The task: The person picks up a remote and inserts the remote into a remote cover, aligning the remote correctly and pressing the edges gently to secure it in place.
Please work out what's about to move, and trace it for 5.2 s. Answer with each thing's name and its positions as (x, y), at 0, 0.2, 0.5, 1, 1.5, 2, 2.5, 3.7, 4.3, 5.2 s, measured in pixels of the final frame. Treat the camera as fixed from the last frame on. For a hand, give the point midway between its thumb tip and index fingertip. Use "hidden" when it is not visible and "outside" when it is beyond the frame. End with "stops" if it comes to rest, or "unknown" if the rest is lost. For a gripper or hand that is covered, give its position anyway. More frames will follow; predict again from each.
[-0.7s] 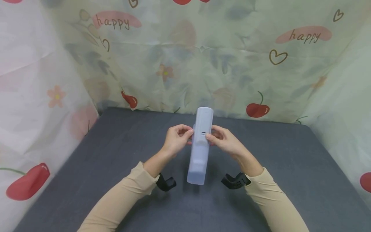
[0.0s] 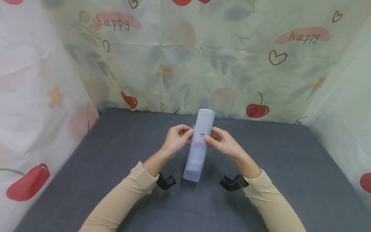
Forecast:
translucent silicone remote cover: (197, 151) (198, 149) (200, 149) (199, 150) (199, 149) (199, 149) (200, 144) (202, 150) (200, 150) (199, 136)
left hand: (193, 131) (195, 126) (197, 124) (194, 121) (197, 119) (198, 119) (197, 115) (195, 129) (194, 128) (192, 129)
right hand: (204, 132) (205, 131) (205, 131) (207, 137) (209, 133) (210, 131) (208, 126) (206, 120) (205, 122) (205, 141)

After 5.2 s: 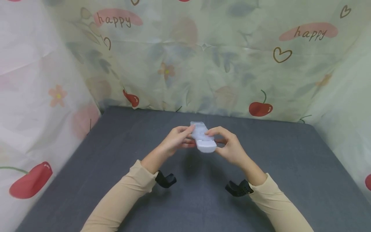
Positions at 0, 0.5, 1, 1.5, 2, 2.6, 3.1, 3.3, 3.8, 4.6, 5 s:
left hand: (194, 128) (194, 132) (200, 136) (201, 135) (202, 137) (201, 137) (200, 138) (201, 138) (203, 137) (196, 130) (194, 131)
right hand: (208, 140) (211, 137) (211, 134) (212, 132) (213, 130) (211, 133) (210, 135) (211, 134) (208, 129) (204, 134) (204, 134)

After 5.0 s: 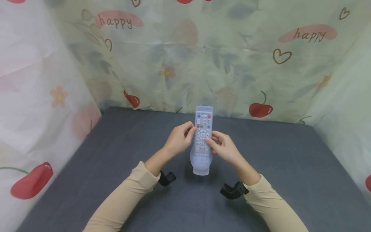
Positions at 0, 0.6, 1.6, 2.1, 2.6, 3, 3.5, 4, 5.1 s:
left hand: (194, 131) (195, 134) (196, 133) (200, 135) (202, 137) (202, 137) (202, 137) (201, 136) (204, 134)

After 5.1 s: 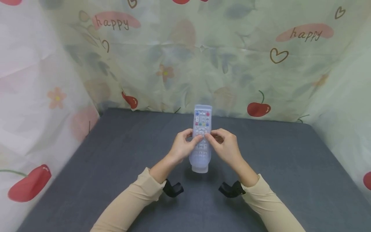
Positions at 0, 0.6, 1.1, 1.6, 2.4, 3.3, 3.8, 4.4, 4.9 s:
left hand: (202, 134) (196, 125) (195, 131) (193, 130) (196, 133) (197, 133) (198, 136) stops

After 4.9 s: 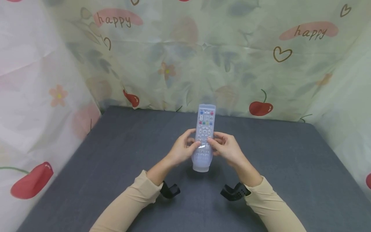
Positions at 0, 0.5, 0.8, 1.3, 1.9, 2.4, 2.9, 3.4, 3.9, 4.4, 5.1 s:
white remote control: (204, 139) (203, 139) (203, 144) (202, 144) (201, 144) (202, 143) (203, 143) (201, 143) (200, 147) stops
translucent silicone remote cover: (204, 136) (203, 136) (203, 141) (202, 141) (201, 141) (202, 140) (203, 141) (201, 141) (200, 146) stops

